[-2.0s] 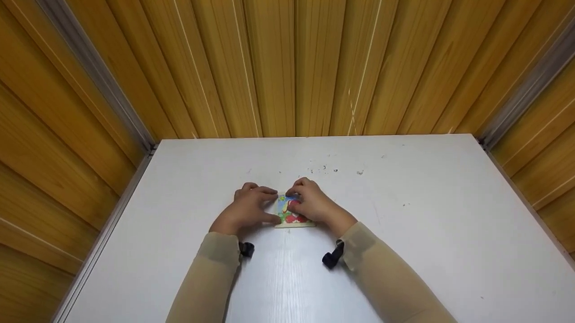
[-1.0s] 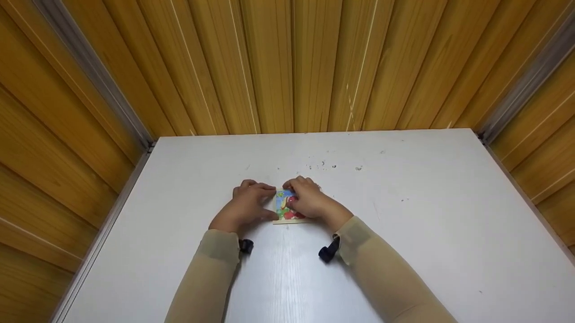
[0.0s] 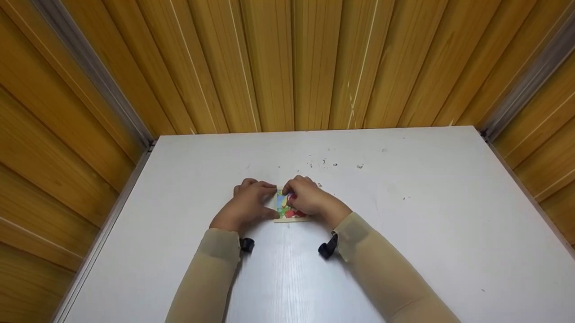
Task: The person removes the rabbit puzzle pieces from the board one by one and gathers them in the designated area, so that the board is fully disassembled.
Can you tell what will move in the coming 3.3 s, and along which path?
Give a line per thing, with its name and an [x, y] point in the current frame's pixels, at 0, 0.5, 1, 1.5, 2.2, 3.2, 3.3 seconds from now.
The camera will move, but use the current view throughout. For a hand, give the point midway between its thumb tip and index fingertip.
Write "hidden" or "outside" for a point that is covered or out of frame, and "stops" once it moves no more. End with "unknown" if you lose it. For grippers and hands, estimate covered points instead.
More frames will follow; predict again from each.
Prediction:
blue and green corner puzzle piece: [281, 193] [282, 193] [283, 192] [286, 192] [285, 192] [298, 180] hidden
right hand: [291, 201] [290, 199] [290, 199] [290, 196] [287, 197] [302, 183] unknown

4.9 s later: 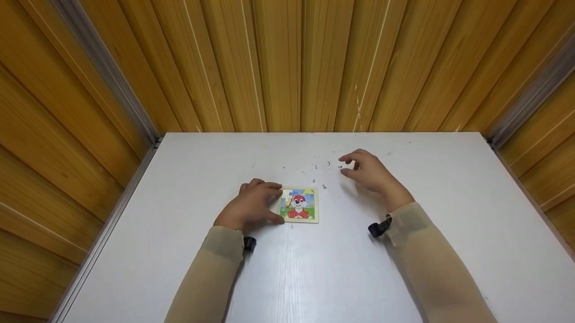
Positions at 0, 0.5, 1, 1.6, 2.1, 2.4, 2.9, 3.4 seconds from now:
right hand: [345, 169] [309, 175] [302, 195] [296, 198] [297, 197] [300, 196] [299, 196] [301, 189]

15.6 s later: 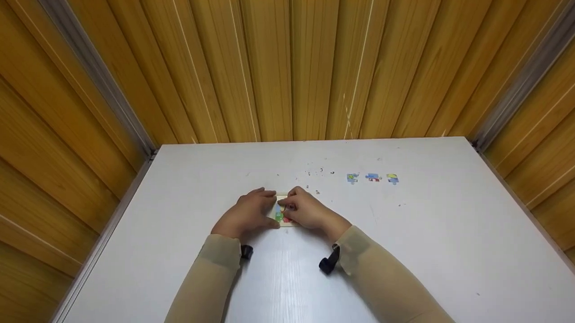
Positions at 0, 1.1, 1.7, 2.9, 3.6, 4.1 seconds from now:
blue puzzle piece with yellow stripe: [279, 207] [281, 207] [281, 207] [282, 207] [285, 200] [310, 192]
right hand: [285, 211] [285, 211] [285, 211] [289, 209] [294, 204] [321, 197]

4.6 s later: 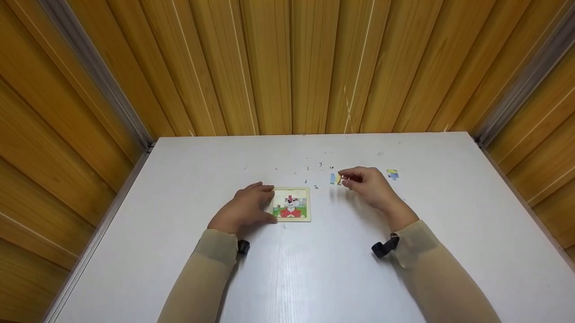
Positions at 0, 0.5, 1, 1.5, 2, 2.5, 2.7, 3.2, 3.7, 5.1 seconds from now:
blue puzzle piece with yellow stripe: [336, 179] [354, 186] stops
right hand: [345, 181] [362, 186] [363, 189] [358, 186] [336, 186] [307, 180] [301, 181] [294, 192] [294, 199] [295, 204]

